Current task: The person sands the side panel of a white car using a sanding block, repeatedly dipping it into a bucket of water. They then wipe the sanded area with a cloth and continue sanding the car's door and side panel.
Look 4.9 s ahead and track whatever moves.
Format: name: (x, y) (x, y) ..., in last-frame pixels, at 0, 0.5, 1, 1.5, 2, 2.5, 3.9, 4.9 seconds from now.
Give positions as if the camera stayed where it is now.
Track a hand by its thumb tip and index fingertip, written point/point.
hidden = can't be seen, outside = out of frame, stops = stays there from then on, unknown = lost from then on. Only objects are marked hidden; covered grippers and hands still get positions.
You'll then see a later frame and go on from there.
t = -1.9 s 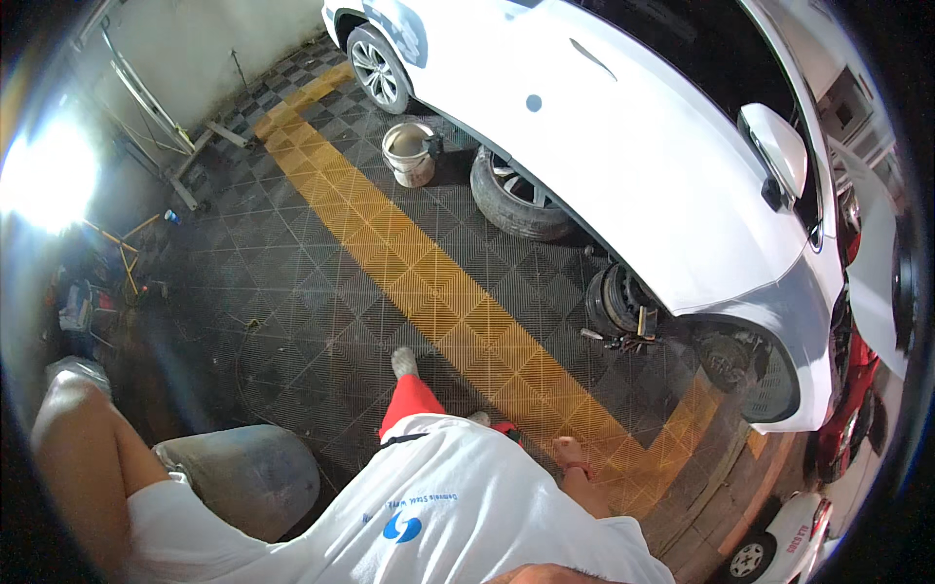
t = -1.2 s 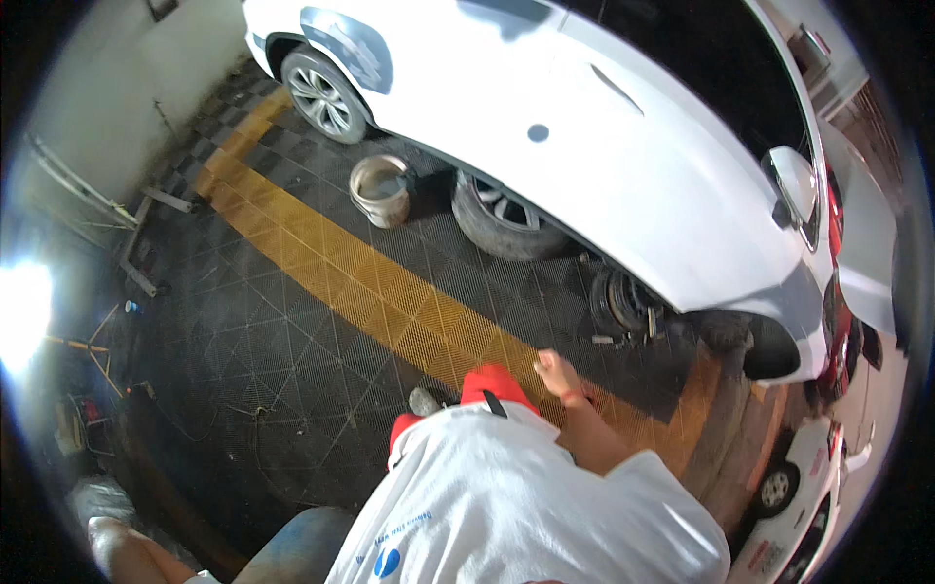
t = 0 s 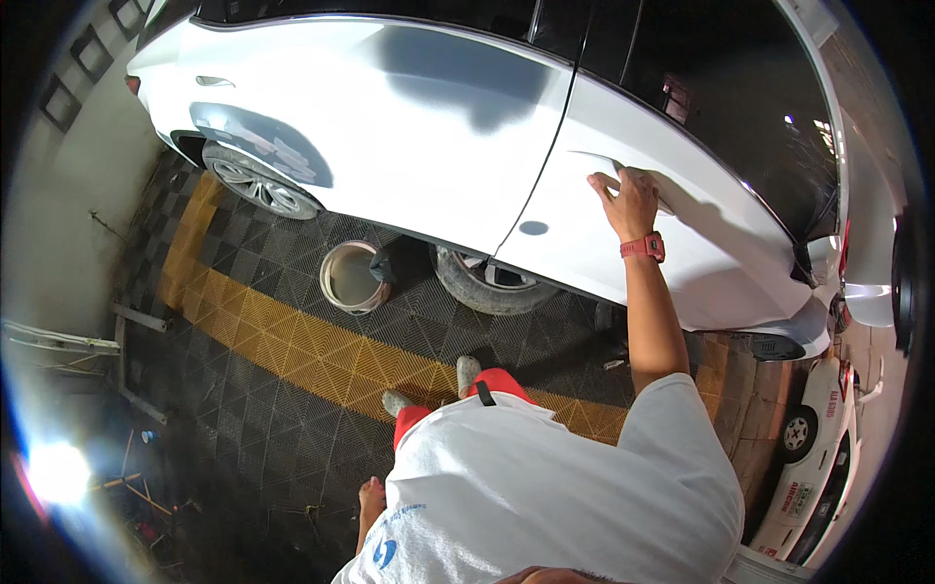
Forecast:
dark grey cloth: (383, 266) (383, 266) (383, 266) (383, 266) (383, 266) (383, 266) (401, 276) (462, 313)
white plastic bucket: (355, 277) (355, 277) (355, 277) (355, 277) (355, 277) (355, 277) (355, 277) (421, 303)
white car front door: (675, 234) (677, 238) (677, 238) (668, 237) (642, 234) stops
left hand: (372, 471)/(380, 476) (329, 424)/(334, 424) (357, 425)/(360, 428) (366, 421)/(369, 423) (353, 413)/(353, 414) (409, 433)/(402, 432) (445, 404)/(439, 402) (449, 399)/(443, 397)
right hand: (585, 178)/(616, 174) (589, 182)/(619, 191) (586, 179)/(618, 182) (585, 177)/(617, 178) (588, 204)/(611, 197) (484, 369)/(485, 357) (397, 287)/(410, 280) (477, 321)/(481, 323)

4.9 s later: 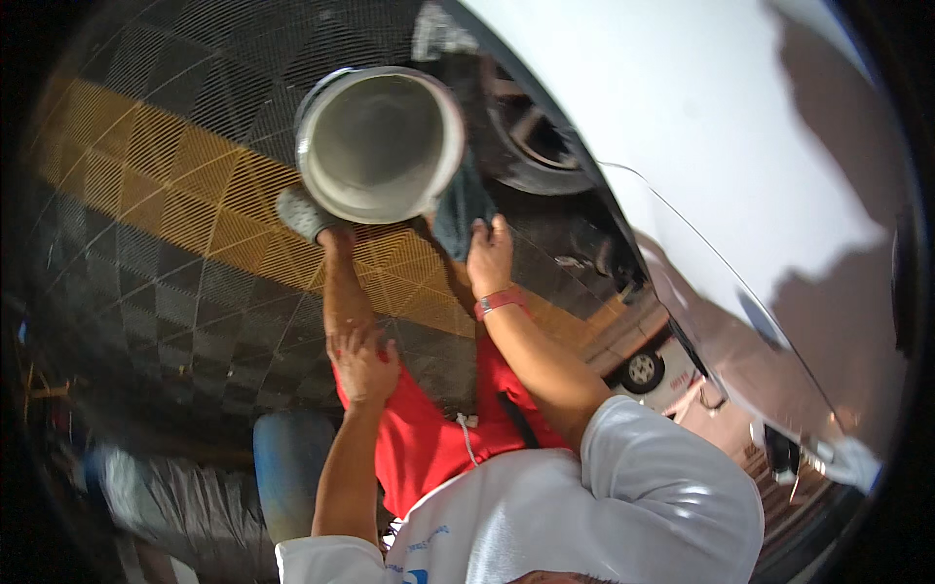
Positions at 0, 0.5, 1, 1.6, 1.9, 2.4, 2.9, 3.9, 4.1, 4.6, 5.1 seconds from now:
dark grey cloth: (463, 209) (519, 437) (320, 392) (371, 430) (565, 378) (601, 384) (573, 412) (557, 513) hidden hidden hidden
sanding block with black sandpaper: hidden hidden hidden (631, 292) (631, 292) (631, 292) (624, 283) (529, 525) (493, 540) (475, 556) outside
small dark sandpaper piece: hidden hidden hidden hidden hidden hidden hidden hidden (393, 372) (474, 243) (349, 148)
left hand: (389, 344)/(378, 332) (375, 359)/(350, 314) (295, 375)/(262, 344) (344, 426)/(332, 406) (527, 380)/(535, 351) (592, 412)/(590, 389) (597, 433)/(593, 427) (493, 512)/(504, 488) (452, 524)/(460, 502) (431, 527)/(422, 501) (510, 560)/(513, 533)
right hand: (477, 219)/(480, 218) (450, 406)/(452, 387) (504, 426)/(507, 410) (477, 434)/(472, 430) (516, 417)/(509, 411) (579, 341)/(571, 335) (607, 272)/(595, 273) (515, 480)/(516, 472) (484, 495)/(489, 486) (556, 433)/(557, 415) (569, 473)/(505, 415)

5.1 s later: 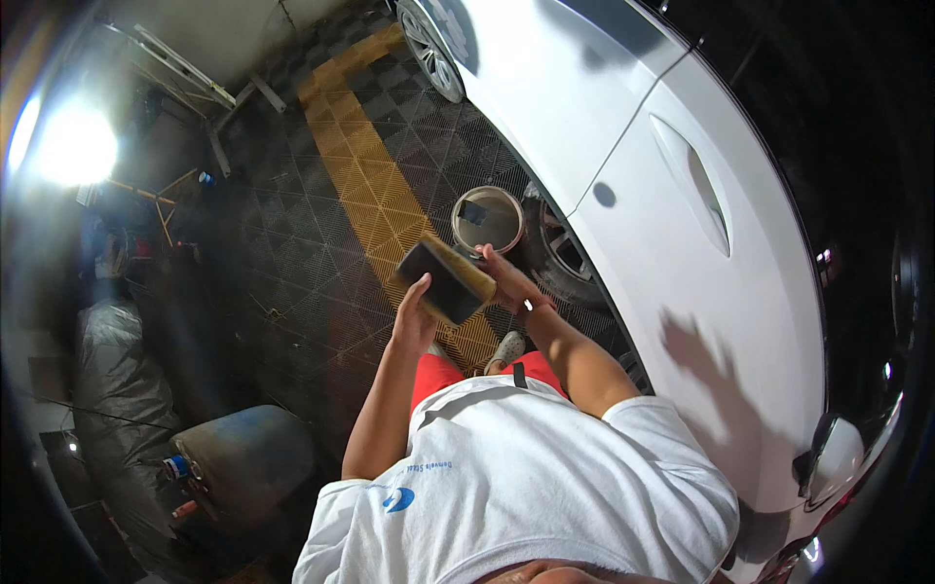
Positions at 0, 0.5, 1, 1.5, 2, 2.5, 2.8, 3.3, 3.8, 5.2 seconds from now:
dark grey cloth: hidden (498, 212) (439, 240) (502, 239) (478, 249) (424, 169) (480, 5) (626, 42) (569, 4) (655, 70)
sanding block with black sandpaper: (444, 280) (449, 211) (406, 202) (367, 302) (378, 290) (389, 202) (401, 137) (276, 281) (323, 203) (590, 17)
left hand: (424, 277)/(442, 265) (444, 204)/(456, 206) (427, 219)/(428, 232) (370, 326)/(360, 335) (377, 316)/(373, 326) (434, 177)/(444, 179) (388, 140)/(401, 146) (276, 276)/(286, 288) (332, 210)/(331, 219) (612, 43)/(606, 11)
right hand: (491, 241)/(477, 246) (496, 195)/(487, 197) (437, 228)/(436, 220) (489, 245)/(502, 237) (474, 230)/(480, 241) (421, 158)/(425, 153) (467, 8)/outside (621, 53)/(614, 24) (565, 21)/outside (659, 85)/(646, 49)

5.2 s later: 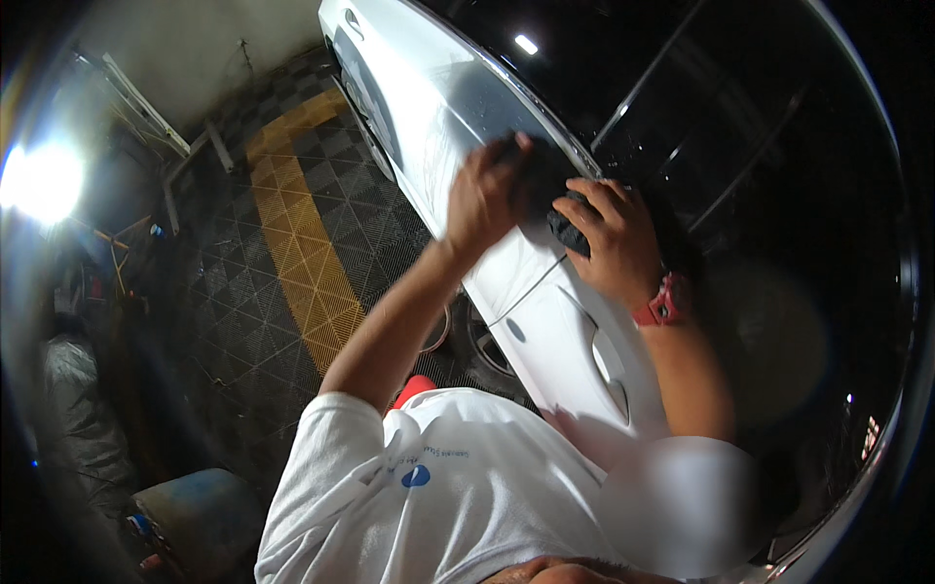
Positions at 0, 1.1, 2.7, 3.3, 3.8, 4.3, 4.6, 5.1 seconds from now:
dark grey cloth: (574, 226) (590, 208) (597, 195) (600, 208) (599, 208) (594, 208) (602, 207) (625, 192)
sanding block with black sandpaper: (505, 153) (482, 120) (461, 108) (490, 160) (543, 200) (525, 167) (533, 170) (550, 196)
left hand: (532, 181)/(530, 139) (513, 144)/(505, 109) (482, 124)/(467, 95) (501, 165)/(493, 131) (542, 213)/(553, 172) (534, 177)/(539, 135) (535, 184)/(549, 142) (542, 213)/(558, 172)
right hand: (578, 241)/(566, 203) (583, 221)/(585, 177) (586, 211)/(589, 168) (589, 216)/(591, 173) (590, 216)/(593, 175) (586, 217)/(587, 173) (593, 218)/(592, 168) (603, 213)/(594, 181)

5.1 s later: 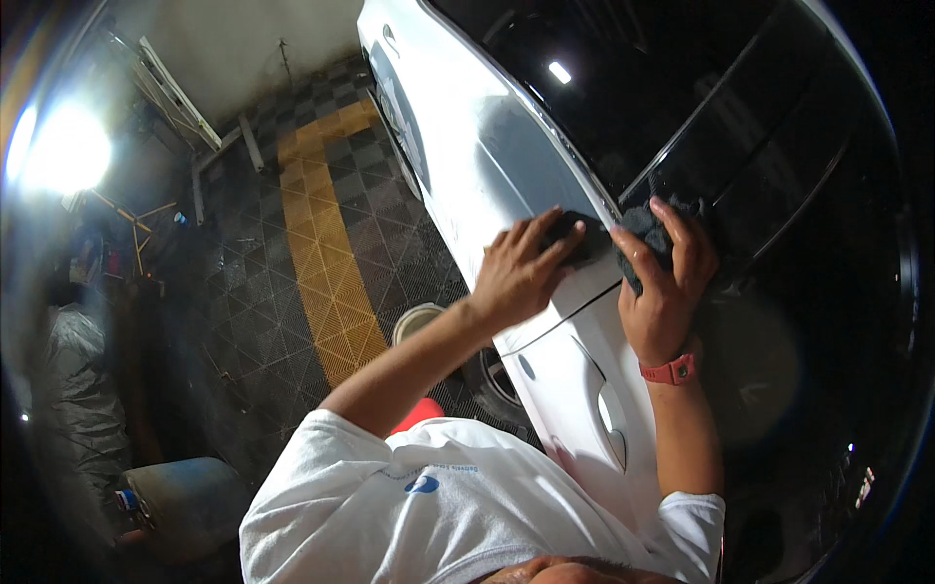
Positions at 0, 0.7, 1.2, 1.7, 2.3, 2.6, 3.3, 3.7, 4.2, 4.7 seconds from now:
dark grey cloth: (647, 241) (567, 135) (677, 150) (655, 155) (649, 149) (651, 156) (655, 158) (650, 158) (637, 142) (644, 149)
sanding block with black sandpaper: (571, 235) (529, 150) (559, 201) (574, 230) (493, 97) (547, 199) (519, 196) (513, 183) (550, 235) (529, 195)
left hand: (562, 251)/(582, 211) (561, 204)/(557, 166) (566, 219)/(568, 175) (570, 233)/(581, 197) (509, 112)/(505, 82) (552, 220)/(558, 180) (525, 210)/(524, 172) (525, 206)/(527, 170) (545, 239)/(557, 196) (536, 223)/(541, 178)
right hand: (623, 260)/(617, 228) (565, 154)/(578, 128) (670, 187)/(648, 122) (649, 182)/(640, 120) (646, 182)/(636, 121) (646, 186)/(635, 128) (649, 186)/(637, 129) (646, 187)/(634, 127) (622, 194)/(613, 132) (626, 183)/(615, 130)

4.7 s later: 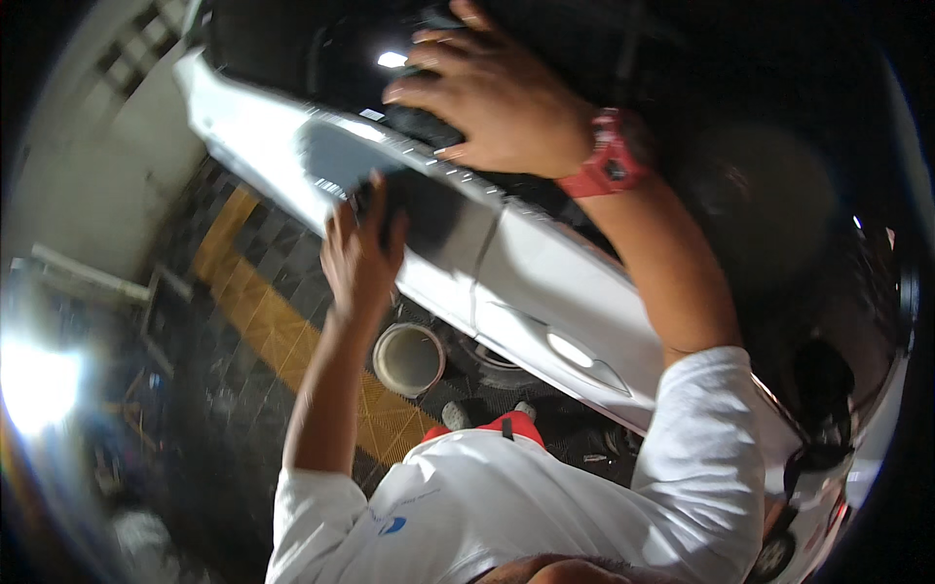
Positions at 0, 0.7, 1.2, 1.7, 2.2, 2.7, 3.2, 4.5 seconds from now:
dark grey cloth: (435, 91) (441, 96) (447, 94) (439, 101) (435, 103) (439, 100) (448, 103) (427, 135)
sanding block with black sandpaper: (374, 201) (421, 223) (398, 222) (315, 191) (299, 169) (325, 166) (387, 180) (386, 170)
left hand: (397, 221)/(375, 179) (421, 234)/(408, 190) (406, 232)/(387, 193) (343, 203)/(320, 183) (320, 177)/(297, 154) (353, 172)/(335, 145) (396, 192)/(381, 156) (423, 186)/(398, 165)
right hand: (442, 133)/(392, 95) (455, 133)/(405, 89) (459, 133)/(407, 89) (461, 136)/(405, 90) (456, 135)/(400, 93) (461, 138)/(405, 93) (464, 136)/(407, 94) (437, 155)/(394, 119)

